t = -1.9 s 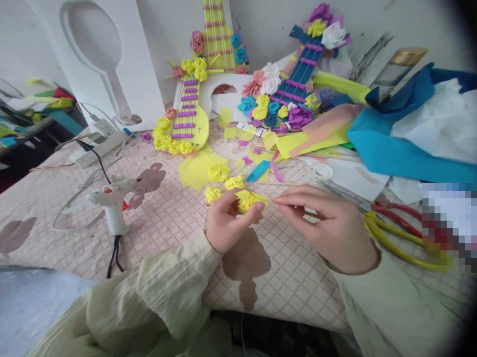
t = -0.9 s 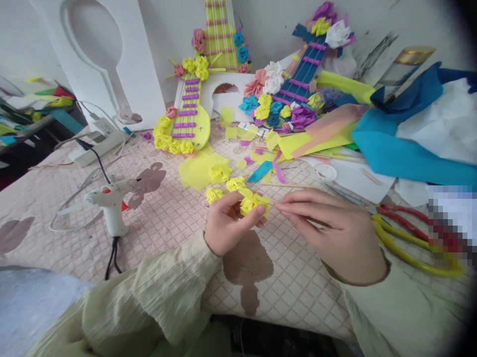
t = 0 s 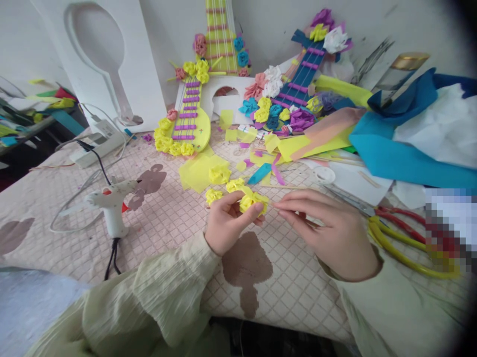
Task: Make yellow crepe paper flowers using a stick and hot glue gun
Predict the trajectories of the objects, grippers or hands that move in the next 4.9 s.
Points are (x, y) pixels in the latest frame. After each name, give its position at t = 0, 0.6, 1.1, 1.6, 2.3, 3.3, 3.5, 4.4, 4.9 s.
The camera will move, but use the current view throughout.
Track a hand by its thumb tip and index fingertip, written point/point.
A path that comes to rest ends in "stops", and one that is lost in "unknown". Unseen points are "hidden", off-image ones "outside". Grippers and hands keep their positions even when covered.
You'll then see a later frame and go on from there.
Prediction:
yellow crepe paper flower: (253, 203) (246, 197) (254, 208) (252, 208) (252, 207) (272, 221) (271, 221) (279, 217) (278, 236)
left hand: (264, 206)/(261, 207) (259, 200)/(253, 200) (264, 214)/(261, 208) (260, 213)/(256, 209) (262, 213)/(256, 207) (138, 168)/(145, 166) (97, 171)/(111, 174) (173, 198)/(173, 221) (193, 231)/(195, 255)
right hand: (288, 210)/(277, 210) (290, 209)/(282, 209) (271, 213)/(263, 212) (261, 186)/(263, 192) unknown

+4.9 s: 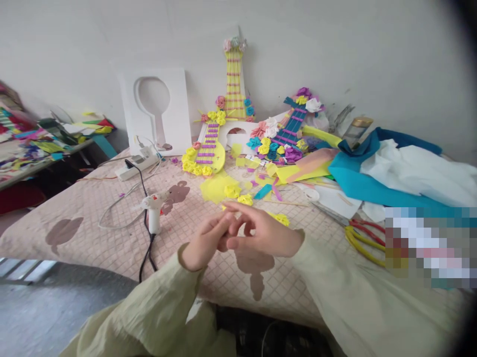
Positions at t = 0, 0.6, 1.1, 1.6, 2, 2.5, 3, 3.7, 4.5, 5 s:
left hand: (233, 213)/(229, 232) (220, 237)/(234, 226) (237, 258)/(246, 242) (244, 259)/(250, 246) (252, 279)/(258, 265) (258, 288)/(260, 278) (221, 252)/(240, 215) (288, 352)/(312, 312) (282, 326)/(295, 309) (273, 285)/(284, 271)
right hand: (232, 243)/(226, 206) (272, 203)/(273, 205) (248, 233)/(247, 233) (269, 214)/(272, 217) (280, 206)/(280, 208) (253, 224)/(255, 229) (325, 185)/(339, 202) (276, 238)/(264, 237) (285, 213)/(289, 216) (318, 221)/(314, 220)

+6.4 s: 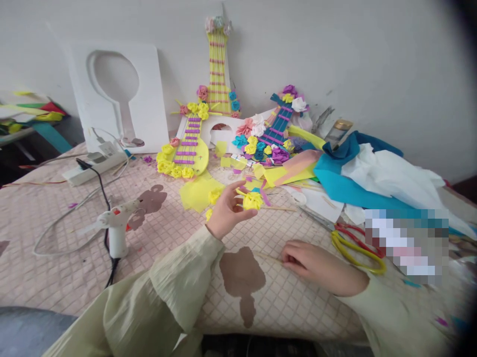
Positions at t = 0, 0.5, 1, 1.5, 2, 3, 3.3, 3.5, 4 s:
yellow crepe paper flower: (252, 201) (246, 194) (263, 213) (260, 210) (271, 218) (277, 225) (279, 225) (278, 220) (276, 219)
thin wooden stick: (274, 259) (263, 205) (272, 205) hidden hidden hidden hidden hidden (276, 212)
left hand: (259, 213)/(248, 184) (241, 201)/(239, 181) (259, 227)/(265, 206) (261, 217)/(261, 211) (265, 228)/(271, 221) (269, 235)/(276, 229) (272, 239)/(276, 232) (270, 234)/(272, 228) (264, 228)/(268, 223)
right hand: (286, 264)/(289, 271) (269, 210)/(262, 211) (270, 211)/(263, 203) (267, 217)/(265, 209) (269, 232)/(276, 222) (272, 240)/(278, 231) (272, 243)/(282, 237) (277, 232)/(287, 231) (280, 230)/(279, 231)

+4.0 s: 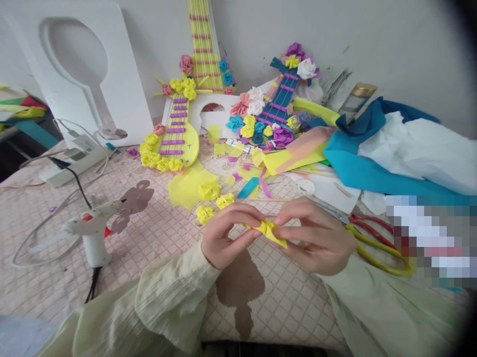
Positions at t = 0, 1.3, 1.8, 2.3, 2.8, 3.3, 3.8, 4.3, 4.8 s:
yellow crepe paper flower: (268, 232) (262, 222) (263, 220) (264, 223) (259, 220) (255, 221) (252, 218) (254, 225) (257, 232)
thin wooden stick: (271, 217) hidden hidden hidden hidden hidden hidden (267, 203) (269, 203)
left hand: (258, 233)/(262, 228) (257, 217)/(257, 209) (257, 217)/(258, 212) (259, 218)/(258, 216) (255, 217)/(255, 207) (265, 227)/(260, 209) (265, 227)/(257, 210) (256, 230)/(262, 207) (257, 234)/(268, 207)
right hand: (278, 237)/(276, 241) (272, 217)/(267, 214) (268, 216)/(270, 213) (268, 215)/(269, 197) (266, 214)/(268, 197) (271, 204)/(268, 203) (270, 210)/(267, 202) (272, 212)/(269, 220) (270, 211)/(268, 213)

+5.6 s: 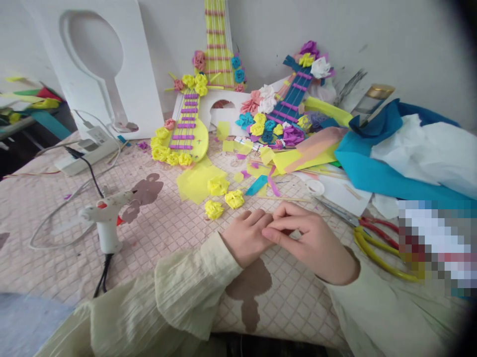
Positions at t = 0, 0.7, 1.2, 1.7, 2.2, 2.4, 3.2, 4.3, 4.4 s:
yellow crepe paper flower: (273, 234) (279, 241) (271, 227) (267, 215) (266, 215) (265, 217) (267, 223) stops
left hand: (273, 232)/(270, 235) (279, 241)/(305, 239) (280, 236)/(282, 208) (276, 222)/(270, 212) (272, 220)/(267, 207) (277, 224)/(270, 200) (276, 217)/(268, 217) stops
right hand: (263, 231)/(268, 245) (282, 205)/(284, 209) (290, 201)/(283, 200) (275, 217)/(273, 217) (275, 213)/(277, 217) (274, 215)/(277, 218) (272, 218)/(273, 219) stops

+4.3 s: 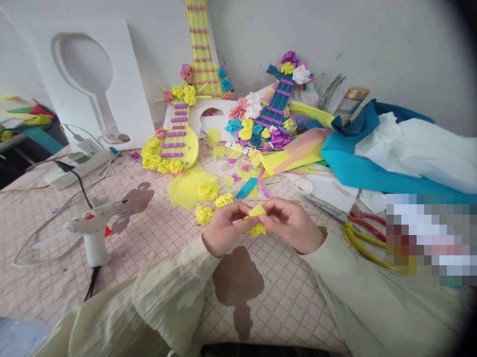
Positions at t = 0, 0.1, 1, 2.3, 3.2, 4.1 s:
thin wooden stick: hidden hidden (273, 216) (254, 207) (249, 214) (252, 210)
left hand: (263, 219)/(254, 220) (260, 218)/(253, 219) (252, 213)/(246, 213) (252, 216)/(256, 211) (257, 221)/(258, 216) (260, 216)/(262, 214)
right hand: (260, 219)/(262, 218) (259, 218)/(261, 219) (275, 217)/(277, 215) (264, 217)/(258, 208) (262, 216)/(257, 211) (269, 214)/(258, 214)

